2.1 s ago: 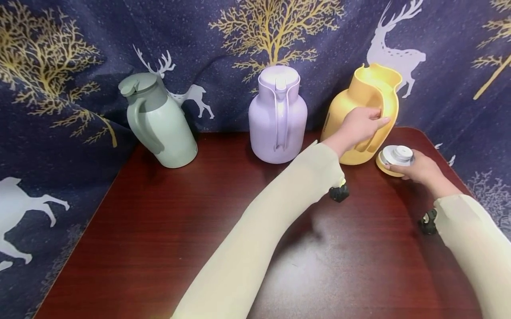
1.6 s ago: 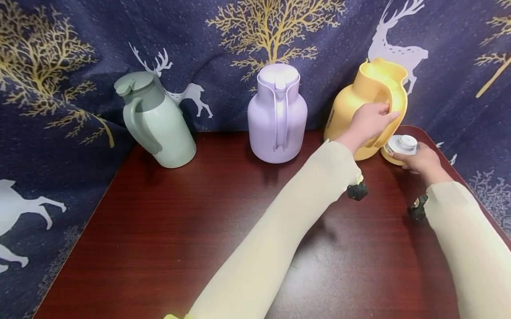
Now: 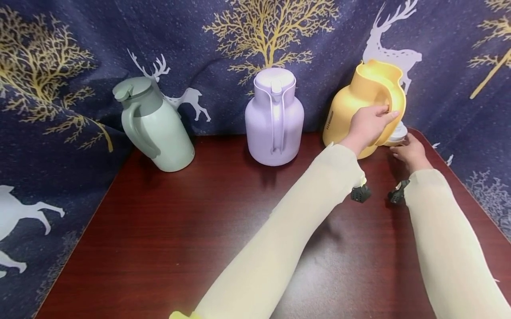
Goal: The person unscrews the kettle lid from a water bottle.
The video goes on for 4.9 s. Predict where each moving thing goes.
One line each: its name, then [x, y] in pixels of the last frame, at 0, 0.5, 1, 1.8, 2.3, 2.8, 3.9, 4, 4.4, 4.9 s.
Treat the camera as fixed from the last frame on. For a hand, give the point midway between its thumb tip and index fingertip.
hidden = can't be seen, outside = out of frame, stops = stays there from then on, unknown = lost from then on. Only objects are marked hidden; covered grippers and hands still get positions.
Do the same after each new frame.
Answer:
left hand: [397, 109] [390, 117] [364, 147] [331, 186] [282, 172] [247, 140] [240, 85] [242, 84] [248, 84] [252, 94]
right hand: [396, 141] [403, 144] [399, 155] [387, 161] [360, 157] [343, 131] [319, 82] [317, 83] [309, 87] [298, 97]

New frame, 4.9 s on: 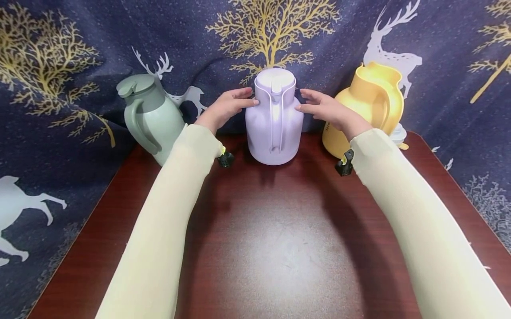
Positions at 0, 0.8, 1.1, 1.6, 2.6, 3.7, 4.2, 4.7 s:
purple thermos kettle: [275, 121] [274, 122] [274, 123] [273, 131] [273, 160] [274, 185] stops
purple kettle lid: [275, 80] [275, 81] [274, 81] [274, 89] [275, 118] [276, 141] stops
left hand: [253, 94] [256, 104] [255, 105] [253, 113] [250, 144] [248, 169] [254, 188] [287, 203]
right hand: [299, 97] [293, 104] [293, 105] [294, 113] [297, 144] [301, 170] stops

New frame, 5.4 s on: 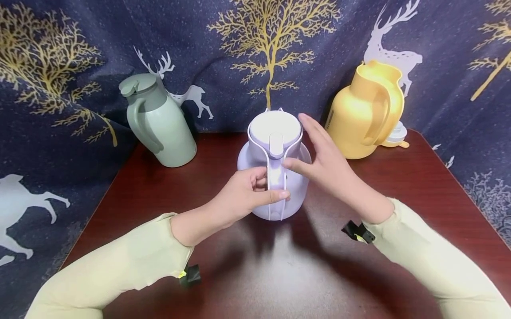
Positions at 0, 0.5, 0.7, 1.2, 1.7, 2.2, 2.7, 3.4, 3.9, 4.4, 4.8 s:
right hand: [289, 135] [275, 132] [274, 132] [275, 132] [275, 132] [274, 132] [274, 133] [277, 132] [281, 132] stops

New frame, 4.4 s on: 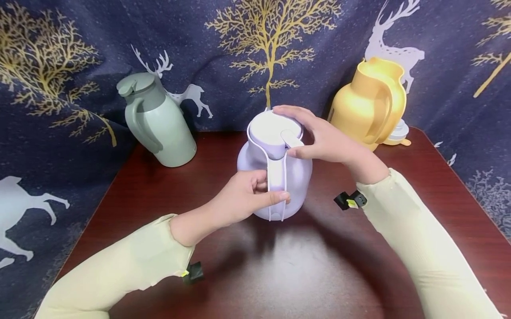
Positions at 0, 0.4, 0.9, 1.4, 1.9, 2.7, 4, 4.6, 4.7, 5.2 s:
right hand: [282, 131] [283, 130] [283, 127] [290, 128] [291, 124] [289, 116] [283, 120] [293, 129] [291, 130] [286, 127]

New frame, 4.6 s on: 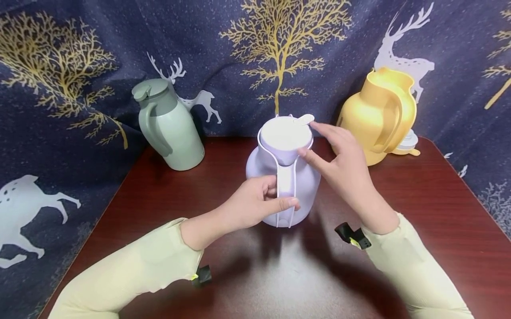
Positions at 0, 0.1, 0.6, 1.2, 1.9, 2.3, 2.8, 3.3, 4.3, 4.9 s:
right hand: [304, 136] [301, 136] [296, 134] [297, 129] [292, 133] [291, 133] [289, 132] [288, 123] [285, 133] [284, 132]

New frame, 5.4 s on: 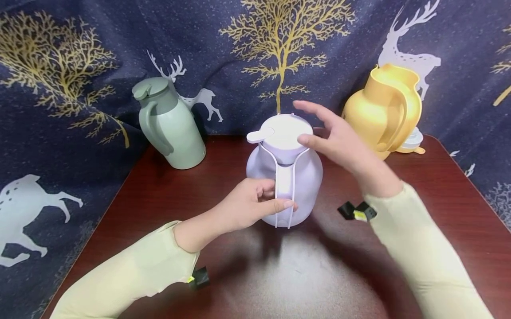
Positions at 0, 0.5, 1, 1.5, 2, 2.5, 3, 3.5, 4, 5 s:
right hand: [292, 120] [287, 133] [287, 132] [291, 109] [293, 127] [292, 128] [291, 124] [298, 118] [294, 129] [292, 125]

